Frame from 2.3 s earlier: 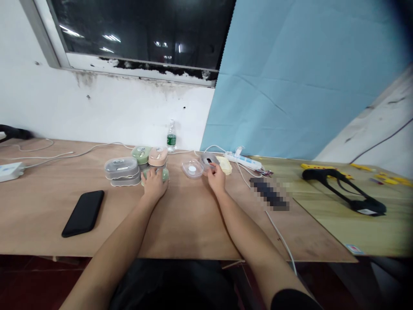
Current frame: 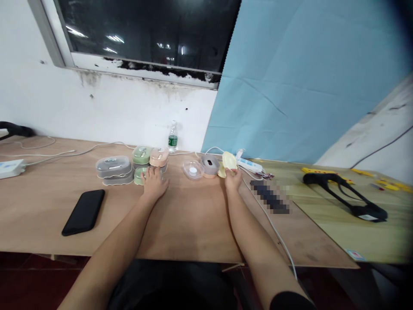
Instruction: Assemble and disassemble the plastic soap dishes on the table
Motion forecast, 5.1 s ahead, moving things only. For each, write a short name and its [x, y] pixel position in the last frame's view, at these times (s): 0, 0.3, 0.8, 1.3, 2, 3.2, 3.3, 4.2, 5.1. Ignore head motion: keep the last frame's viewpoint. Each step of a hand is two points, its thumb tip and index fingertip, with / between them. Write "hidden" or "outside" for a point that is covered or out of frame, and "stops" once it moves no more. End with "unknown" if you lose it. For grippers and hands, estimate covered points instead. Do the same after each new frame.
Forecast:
cream soap dish base: [233, 156] [236, 152] [178, 171] [187, 192] [184, 196] stops
grey slotted soap dish tray: [210, 163] [210, 163] [210, 163] [210, 162] [210, 162] [180, 169] [182, 167] [185, 191] [186, 195]

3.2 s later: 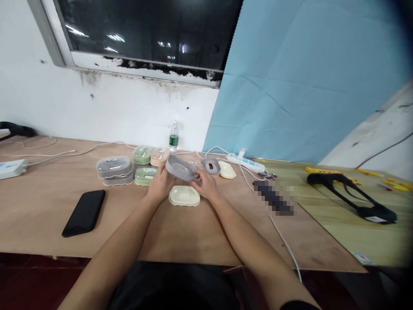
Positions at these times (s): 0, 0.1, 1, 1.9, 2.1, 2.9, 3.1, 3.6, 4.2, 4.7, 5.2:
grey slotted soap dish tray: [181, 169] [183, 168] [186, 191] [187, 195] [187, 195] [186, 193] stops
clear soap dish lid: [194, 169] [194, 169] [194, 169] [194, 169] [194, 169] [195, 169] [195, 167] [194, 166] [185, 179] [185, 186] [185, 186]
left hand: [175, 178]/[170, 163] [173, 176]/[168, 161] [176, 182]/[178, 183] [181, 185]/[181, 183] [181, 186]/[180, 185] [176, 186]/[180, 182] [173, 184]/[176, 180] [177, 178]/[171, 165] [178, 177]/[174, 171] [181, 183]/[174, 179] [182, 186]/[175, 181]
right hand: [193, 182]/[193, 173] [194, 181]/[195, 172] [192, 186]/[202, 192] [191, 191]/[202, 190] [195, 179]/[201, 184] [198, 177]/[200, 174] [199, 177]/[202, 173] [204, 172]/[206, 167] [199, 174]/[201, 186] [193, 182]/[201, 190] [192, 185]/[202, 189]

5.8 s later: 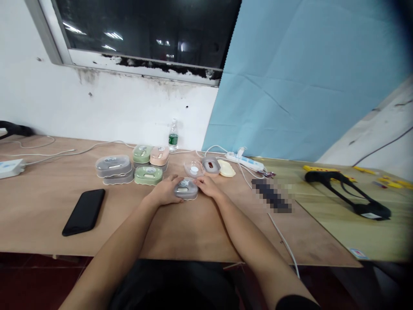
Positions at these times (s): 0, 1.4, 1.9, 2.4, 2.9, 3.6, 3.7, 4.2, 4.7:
cream soap dish base: [187, 198] hidden hidden [147, 177] stops
grey slotted soap dish tray: [186, 189] [145, 169] stops
clear soap dish lid: [185, 184] [145, 164] stops
cream soap dish base: [226, 168] [226, 168] [226, 166] [226, 166] [231, 153] [188, 194] [186, 178] [192, 193] [192, 193]
left hand: [182, 202]/[184, 178] [168, 174]/[164, 159] [171, 177]/[166, 162] [176, 179]/[175, 168] [185, 187]/[187, 182] [187, 187]/[189, 180] [183, 184]/[186, 175] [190, 202]/[187, 192] [185, 195]/[184, 186]
right hand: [193, 181]/[200, 188] [209, 169]/[205, 174] [228, 168]/[229, 168] [224, 170]/[225, 174] [227, 166]/[227, 166] [189, 181]/[186, 173] [194, 178]/[192, 170] [201, 172]/[200, 171] [204, 171]/[207, 166]

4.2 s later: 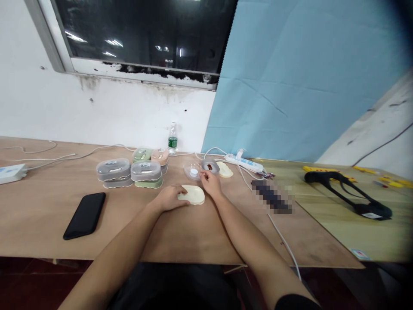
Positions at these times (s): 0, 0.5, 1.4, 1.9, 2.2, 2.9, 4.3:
grey slotted soap dish tray: [210, 166] [210, 166] [210, 165] [209, 157] [198, 163] [190, 182] [191, 194]
left hand: [189, 204]/[187, 194] [185, 197]/[184, 188] [185, 196]/[184, 187] [185, 193]/[183, 181] [183, 188]/[175, 168] [183, 184]/[178, 171] [184, 192]/[181, 186]
right hand: [200, 174]/[200, 173] [203, 173]/[206, 168] [212, 170]/[214, 171] [208, 171]/[215, 168] [207, 172]/[209, 164] [201, 174]/[204, 183] [201, 179]/[198, 174]

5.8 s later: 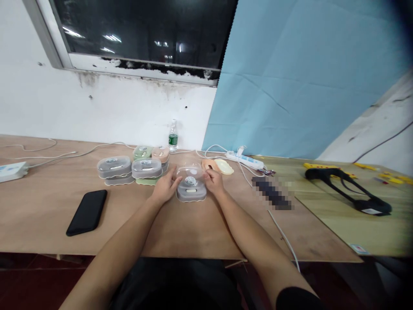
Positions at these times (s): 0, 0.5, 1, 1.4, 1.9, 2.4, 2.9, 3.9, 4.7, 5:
cream soap dish base: [192, 200] [192, 200] [193, 199] [193, 199] [193, 197] hidden hidden hidden [121, 165] [121, 165]
grey slotted soap dish tray: [192, 191] [193, 190] [192, 191] [192, 191] [191, 190] [186, 177] [117, 151] [121, 156] stops
clear soap dish lid: [190, 178] [192, 184] [192, 185] [192, 185] [190, 184] [187, 173] [116, 147] [120, 151] stops
cream soap dish base: [225, 167] [225, 167] [225, 167] [225, 167] [225, 167] [225, 167] [225, 167] [225, 167] [224, 166] [229, 160]
left hand: [180, 177]/[176, 167] [184, 182]/[181, 177] [187, 186]/[182, 178] [187, 187]/[183, 178] [188, 201]/[184, 176] [181, 188]/[180, 166] [129, 159]/[100, 151] [129, 159]/[103, 152] [191, 202]/[188, 188] [191, 202]/[188, 186]
right hand: [203, 173]/[204, 179] [198, 174]/[205, 182] [198, 175]/[205, 183] [197, 177]/[206, 182] [197, 176]/[204, 183] [205, 168]/[203, 180] [203, 170]/[202, 179] [208, 167]/[207, 174] [225, 175]/[226, 172] [228, 167]/[229, 168]

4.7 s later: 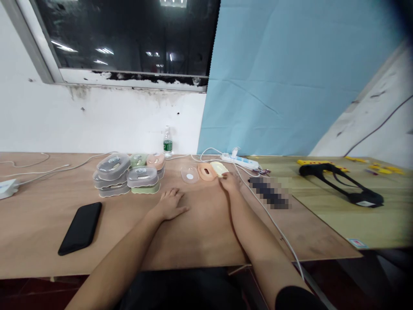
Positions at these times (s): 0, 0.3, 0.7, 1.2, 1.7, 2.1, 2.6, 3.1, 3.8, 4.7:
cream soap dish base: [219, 169] [223, 163] [197, 170] [187, 186] [187, 194] [187, 199] [184, 197] [184, 203] stops
peach slotted soap dish tray: [206, 171] [206, 171] [206, 171] [206, 171] [206, 170] [205, 168] [197, 172] [184, 184] [183, 194] [182, 194]
left hand: [188, 209]/[185, 194] [188, 208]/[184, 192] [183, 193]/[173, 176] [180, 193]/[178, 190] [181, 196]/[176, 198] [181, 196]/[178, 192] [178, 195]/[175, 188] [173, 182]/[172, 176] [171, 191]/[170, 191] [173, 182]/[169, 174]
right hand: [221, 178]/[222, 175] [223, 170]/[225, 171] [210, 172]/[209, 173] [199, 176]/[202, 183] [203, 177]/[205, 173] [209, 171]/[208, 172] [208, 167]/[209, 171] [194, 176]/[196, 183] [196, 180]/[195, 176] [195, 179]/[195, 172]

